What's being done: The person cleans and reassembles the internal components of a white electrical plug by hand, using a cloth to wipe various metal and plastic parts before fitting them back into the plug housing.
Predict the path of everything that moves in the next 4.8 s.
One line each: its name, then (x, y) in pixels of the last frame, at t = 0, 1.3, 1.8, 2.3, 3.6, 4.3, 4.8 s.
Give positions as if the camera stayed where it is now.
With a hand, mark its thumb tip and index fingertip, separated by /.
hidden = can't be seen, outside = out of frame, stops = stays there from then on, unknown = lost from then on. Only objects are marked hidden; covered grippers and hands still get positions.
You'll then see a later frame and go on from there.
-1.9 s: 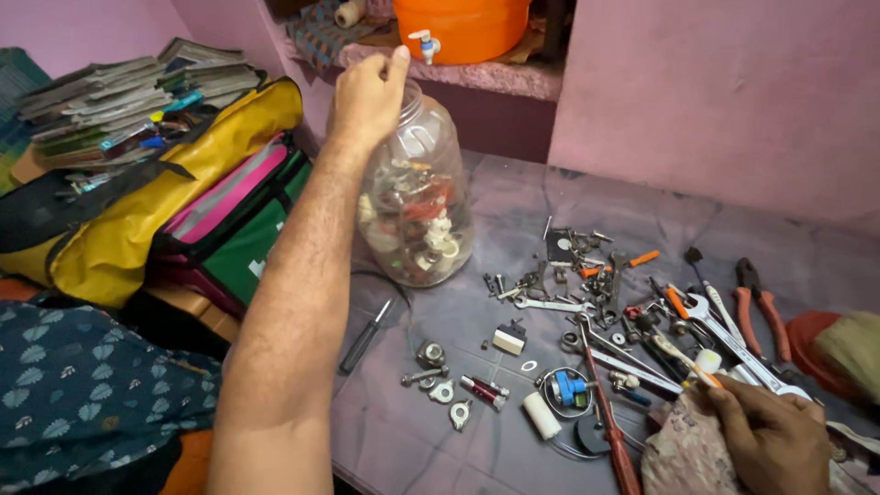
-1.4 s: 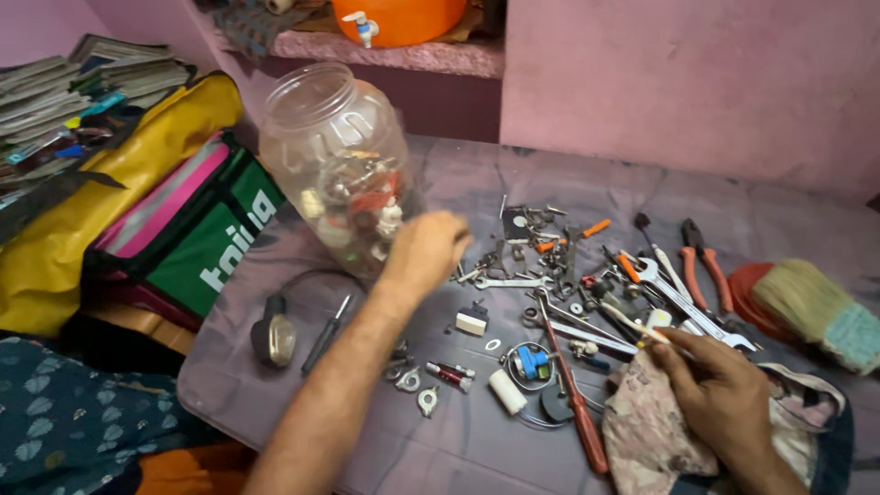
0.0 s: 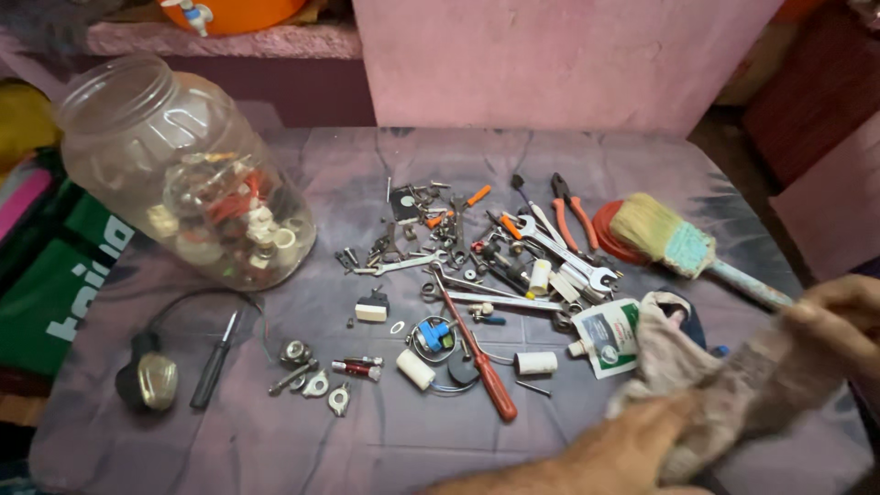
stained floral cloth: (715, 388) (854, 349) (742, 385) (727, 367) (717, 332) (681, 369) (674, 370)
orange and white pen-like tool: hidden outside (680, 301) (578, 288) stops
green and white spouted pouch: (608, 338) (625, 327) (627, 329) (622, 327) (584, 328) (603, 324) (577, 345)
left hand: (697, 491)/(692, 391) (677, 399)/(666, 370) (610, 337)/(599, 301) (609, 332)/(604, 297) (551, 307)/(580, 298) (572, 314)/(582, 315) (550, 323)/(558, 307)
right hand: (784, 305)/(773, 312) outside (675, 314)/(683, 298) (697, 309)/(709, 271) (629, 348)/(613, 303) (614, 339)/(619, 308) (609, 343)/(595, 329)

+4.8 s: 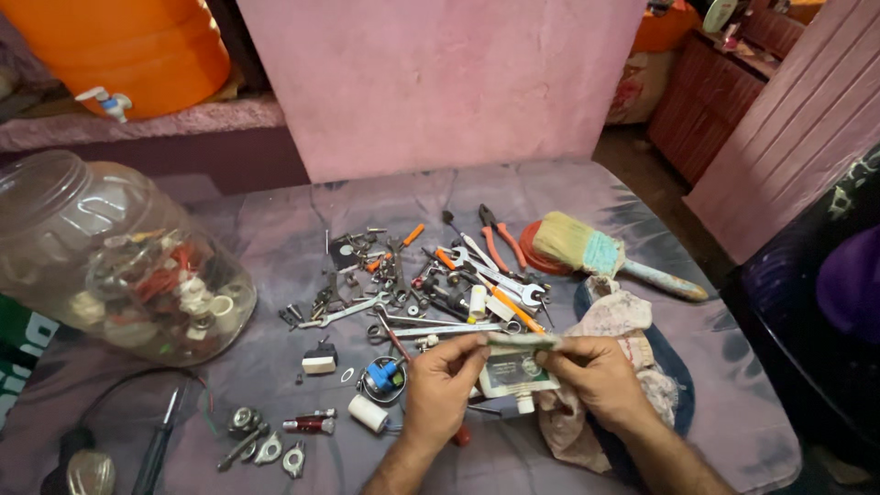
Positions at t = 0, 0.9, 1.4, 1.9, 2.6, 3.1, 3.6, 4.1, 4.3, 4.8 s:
stained floral cloth: (605, 374) (562, 363) (575, 373) (574, 381) (584, 396) (585, 398) (583, 380) (577, 363) (570, 354) (575, 355)
green and white spouted pouch: (518, 367) (162, 248) (42, 212) (70, 253) stops
white cylindrical capacitor with wires: (367, 412) (367, 412) (367, 412) (367, 412) (367, 412) (377, 424) (456, 373) (509, 330) (501, 325) (512, 332)
left hand: (485, 351)/(491, 335) (126, 284)/(101, 270) (50, 199)/(24, 186) (285, 329)/(265, 315) (336, 380)/(323, 349) (378, 450)/(386, 417) (457, 373)/(455, 347) (512, 339)/(508, 320) (491, 338)/(486, 316) (489, 344)/(495, 323)
right hand: (546, 360)/(533, 348) (561, 334)/(557, 320) (584, 339)/(573, 335) (579, 358)/(571, 338) (567, 356)/(561, 342) (560, 357)/(561, 351) (585, 342)/(579, 316) (516, 329)/(511, 304) (506, 329)/(494, 309) (511, 334)/(503, 314)

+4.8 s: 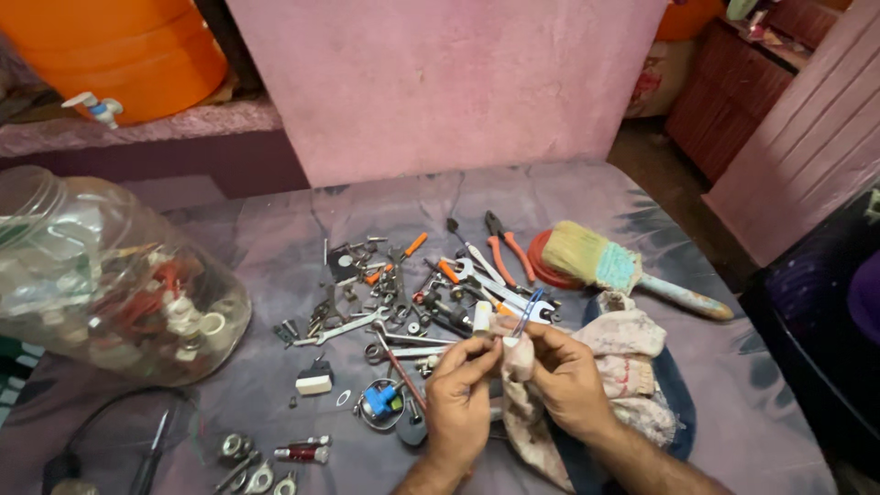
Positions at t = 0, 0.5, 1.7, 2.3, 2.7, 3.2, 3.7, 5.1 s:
stained floral cloth: (584, 378) (595, 378) (599, 371) (587, 371) (586, 374) (594, 374) (584, 384) (546, 400)
white cylindrical capacitor with wires: (516, 352) (513, 360) (525, 334) (504, 354) (505, 358) (494, 355) (508, 367) (454, 345)
left hand: (491, 366)/(498, 344) (501, 362)/(493, 339) (506, 369)/(496, 339) (486, 356)/(483, 345) (481, 355)/(480, 347) (463, 348)/(460, 340) (491, 365)/(488, 352) (431, 331)/(431, 329)
right hand: (515, 353)/(507, 330) (518, 354)/(504, 341) (531, 342)/(513, 311) (512, 370)/(494, 334) (513, 366)/(494, 340) (521, 369)/(506, 350) (508, 374)/(491, 347) (544, 320)/(531, 312)

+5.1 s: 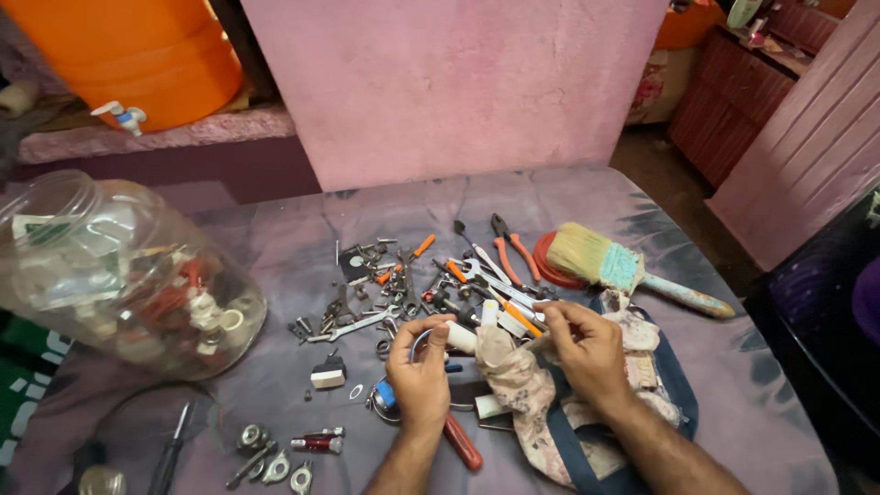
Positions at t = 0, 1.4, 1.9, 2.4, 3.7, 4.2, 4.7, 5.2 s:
stained floral cloth: (550, 392) hidden hidden hidden (621, 356) stops
white cylindrical capacitor with wires: (462, 337) hidden hidden hidden (500, 328) (507, 340) (519, 349) (512, 342)
right hand: (548, 315)/(536, 308) outside outside outside (510, 358)/(509, 313) (520, 346)/(520, 310) (504, 369)/(509, 323) (504, 382)/(520, 318)

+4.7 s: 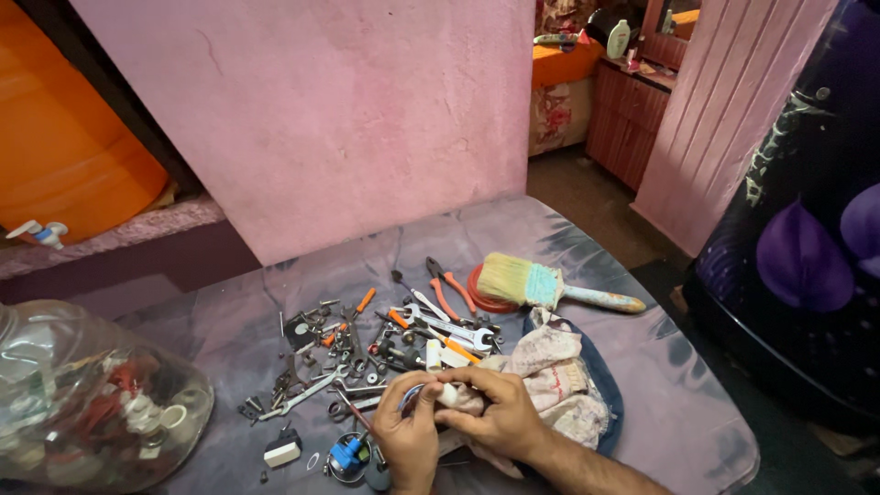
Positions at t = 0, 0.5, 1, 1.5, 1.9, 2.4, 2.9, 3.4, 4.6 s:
left hand: (438, 385)/(429, 381) (425, 379)/(432, 370) (439, 384)/(438, 361) (439, 385)/(442, 377) (440, 384)/(437, 372) (434, 382)/(433, 378) (442, 387)/(450, 366) (446, 387)/(448, 365) (434, 381)/(437, 378)
right hand: (442, 419)/(440, 374) (440, 433)/(445, 368) (463, 397)/(446, 359) (462, 401)/(444, 369) (460, 401)/(444, 369) (457, 402)/(446, 376) (465, 390)/(466, 353) (450, 408)/(446, 356) (454, 417)/(450, 365)

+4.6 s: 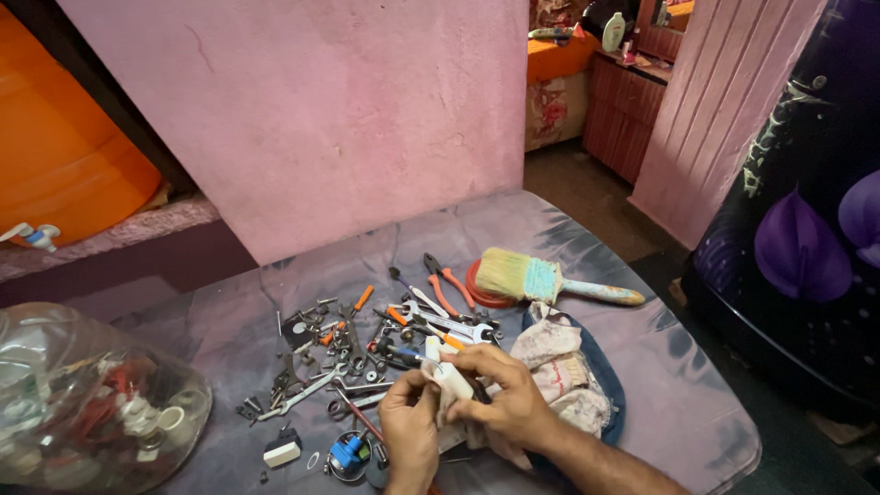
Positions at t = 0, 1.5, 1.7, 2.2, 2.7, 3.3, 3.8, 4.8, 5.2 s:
stained floral cloth: (536, 382) (538, 379) (533, 387) (526, 392) (524, 420) (501, 437) (508, 430) (525, 414) (521, 404)
white cylindrical capacitor with wires: (455, 382) (471, 369) (473, 368) (479, 388) (508, 351) (431, 345) outside hidden hidden
left hand: (434, 377)/(437, 373) (453, 375)/(460, 362) (459, 378)/(464, 364) (472, 397)/(472, 380) (500, 421)/(498, 389) (484, 410)/(474, 391) (434, 412)/(429, 396) (452, 385)/(447, 365) (455, 456)/(442, 422)
right hand: (455, 411)/(449, 360) (471, 381)/(459, 363) (477, 370)/(465, 359) (484, 370)/(465, 366) (520, 338)/(509, 329) (432, 354)/(421, 332) outside (467, 397)/(457, 364) (496, 331)/(492, 321)

